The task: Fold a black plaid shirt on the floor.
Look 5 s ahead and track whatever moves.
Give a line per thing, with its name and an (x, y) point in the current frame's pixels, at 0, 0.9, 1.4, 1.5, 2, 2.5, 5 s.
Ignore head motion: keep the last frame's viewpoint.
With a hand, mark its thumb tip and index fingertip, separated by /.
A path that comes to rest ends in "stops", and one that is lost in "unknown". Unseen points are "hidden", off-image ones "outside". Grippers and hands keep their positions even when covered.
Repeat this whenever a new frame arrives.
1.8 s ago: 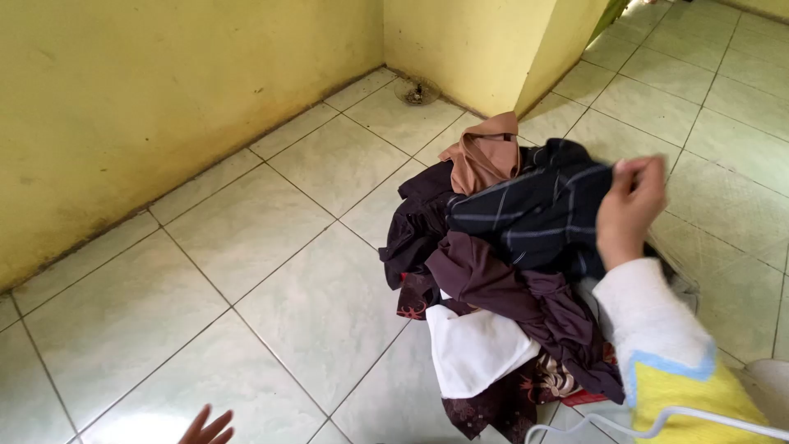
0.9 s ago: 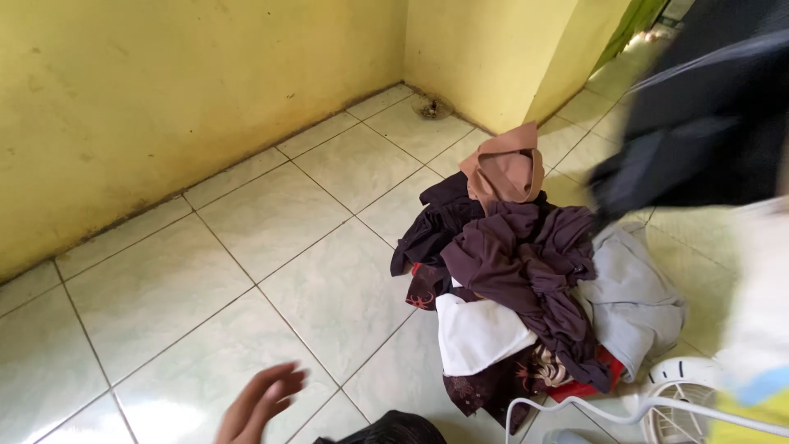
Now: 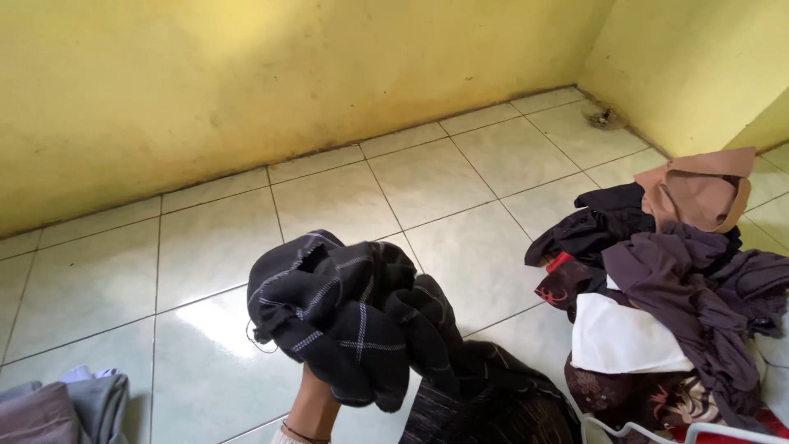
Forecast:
black plaid shirt: (357, 318) (251, 271) (255, 270) (273, 272) (326, 325) (325, 331) (364, 344)
left hand: (331, 280)/(357, 265) (185, 287)/(195, 270) (174, 336)/(176, 330) (192, 354)/(192, 350) (238, 344)/(217, 339) (198, 347)/(196, 340) (161, 394)/(173, 381)

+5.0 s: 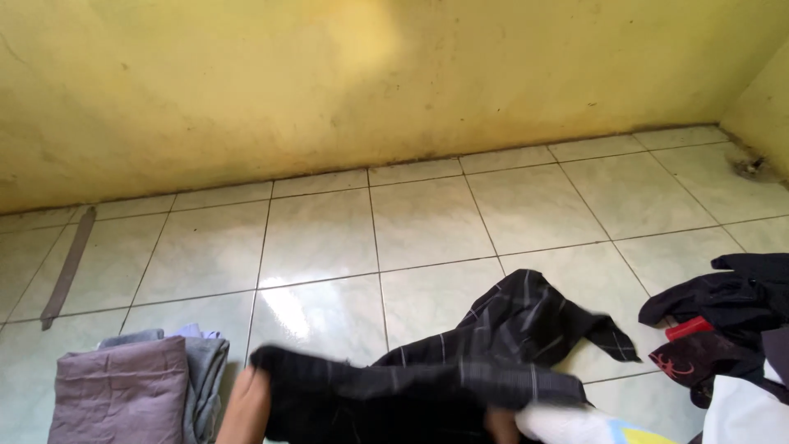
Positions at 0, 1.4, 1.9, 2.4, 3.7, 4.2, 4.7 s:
black plaid shirt: (450, 370) (379, 353) (396, 352) (410, 350) (404, 364) (429, 330) (389, 335)
left hand: (262, 378)/(271, 367) (438, 366)/(449, 356) unknown
right hand: outside (417, 351)/(406, 336) unknown

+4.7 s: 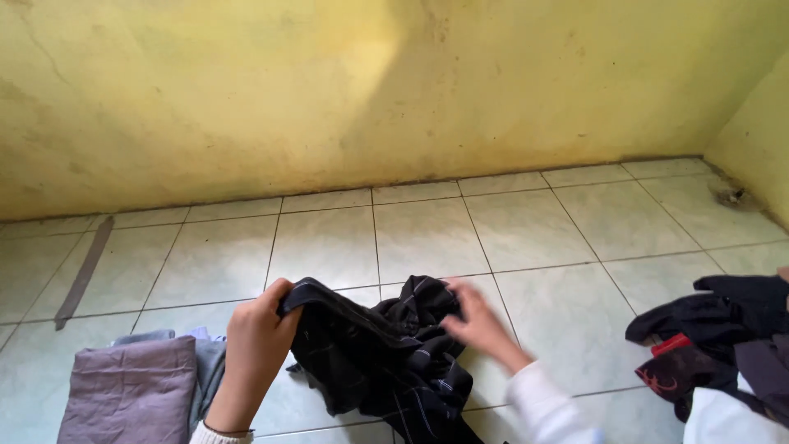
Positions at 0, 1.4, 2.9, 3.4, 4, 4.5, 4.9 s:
black plaid shirt: (388, 358) (421, 382) (432, 412) (431, 413) (432, 408) stops
left hand: (299, 300)/(292, 293) (318, 312)/(308, 312) (417, 372)/(412, 368) (418, 369)/(419, 371) (418, 370)/(419, 371) (414, 368)/(418, 368) (422, 371)/(427, 367)
right hand: (448, 322)/(451, 279) (496, 301)/(504, 300) (433, 376)/(437, 366) (430, 377)/(435, 369) (429, 379)/(434, 368) (426, 380)/(430, 369) (426, 377)/(438, 367)

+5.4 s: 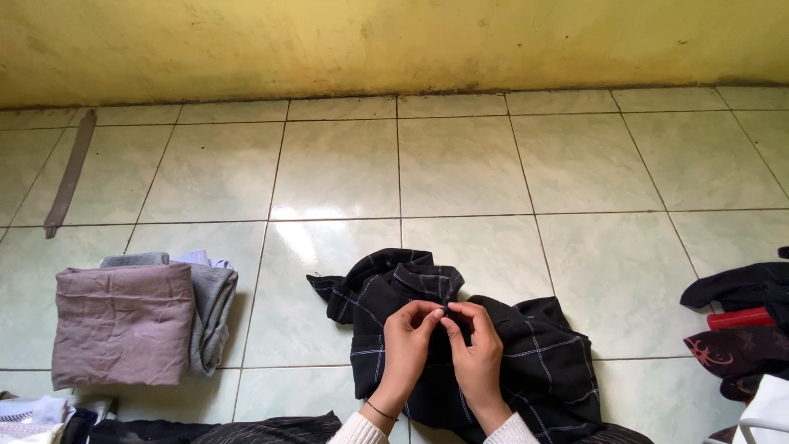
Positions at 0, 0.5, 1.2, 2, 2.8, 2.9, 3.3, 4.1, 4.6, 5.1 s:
black plaid shirt: (449, 349) (452, 352) (451, 355) (453, 360) (452, 362) (453, 363) (458, 362) (443, 357) stops
left hand: (438, 310)/(441, 311) (436, 307)/(440, 310) (404, 321)/(401, 315) (411, 310)/(402, 312) (355, 287)/(350, 285) (341, 277)/(334, 276) (346, 287)/(338, 285) (366, 300)/(358, 299) (446, 338)/(453, 345) (427, 317)/(437, 325)
right hand: (443, 320)/(453, 306) (447, 316)/(451, 301) (494, 352)/(499, 330) (517, 329)/(518, 309) (541, 396)/(545, 397) (535, 394)/(546, 398) (590, 326)/(592, 330) (499, 354)/(511, 337) (476, 361)/(488, 352) (454, 368)/(461, 354)

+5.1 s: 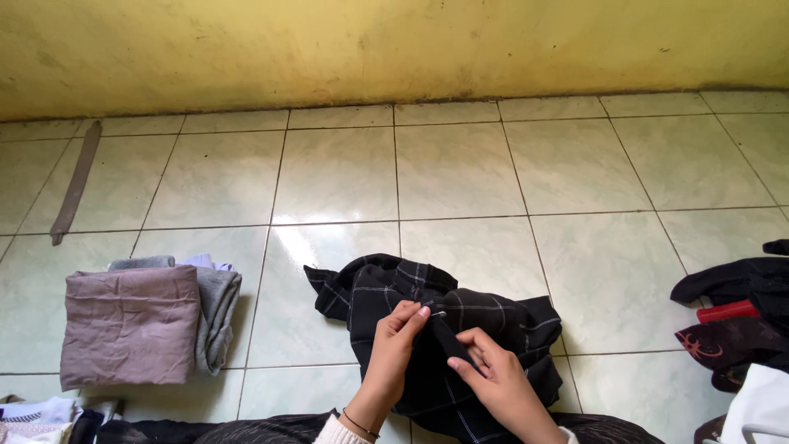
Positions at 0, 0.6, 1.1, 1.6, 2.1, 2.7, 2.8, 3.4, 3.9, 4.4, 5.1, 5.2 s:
black plaid shirt: (441, 343) (444, 343) (441, 340) (444, 344) (471, 342) (449, 332) stops
left hand: (426, 309)/(435, 317) (436, 329)/(438, 323) (447, 333)/(440, 342) (392, 291)/(391, 299) (382, 281)/(383, 288) (396, 289)/(393, 290) (409, 302)/(405, 304) (372, 325)/(375, 315) (377, 405)/(385, 392) (433, 372)/(426, 357) (442, 355)/(443, 350) (444, 351)/(446, 345)
right hand: (453, 358)/(459, 345) (489, 349)/(479, 337) (448, 364)/(459, 344) (487, 357)/(493, 362) (653, 326)/(645, 295) (525, 387)/(539, 341) (471, 362)/(493, 307) (551, 304)/(541, 289) (526, 349)/(519, 334) (490, 370)/(484, 332) (489, 338)/(487, 335) (477, 342)/(472, 337)

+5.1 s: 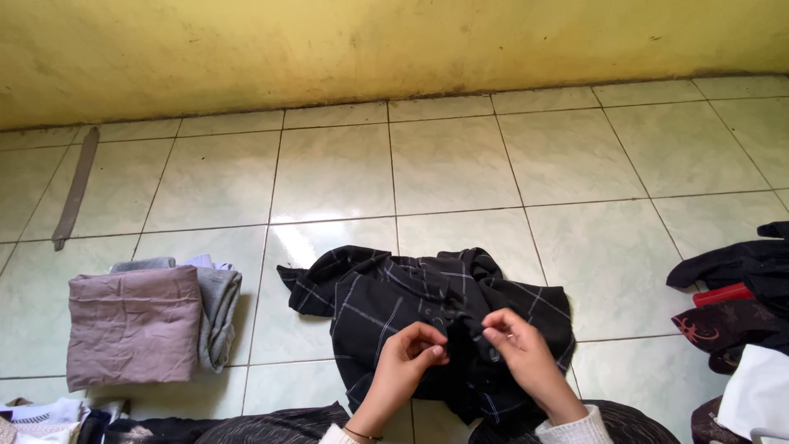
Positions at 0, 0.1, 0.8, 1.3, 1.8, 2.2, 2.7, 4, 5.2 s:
left hand: (441, 349)/(442, 344) (444, 345)/(445, 340) (434, 331)/(427, 327) (438, 331)/(426, 325) (445, 332)/(432, 325) (436, 332)/(420, 323) (429, 320)/(414, 313) (385, 354)/(382, 350) (397, 339)/(394, 332)
right hand: (487, 331)/(486, 329) (476, 335)/(471, 331) (452, 343)/(450, 334) (454, 338)/(451, 333) (447, 344)/(453, 328) (444, 346)/(450, 331) (441, 352)/(448, 341) (497, 373)/(495, 355) (584, 358)/(556, 320)

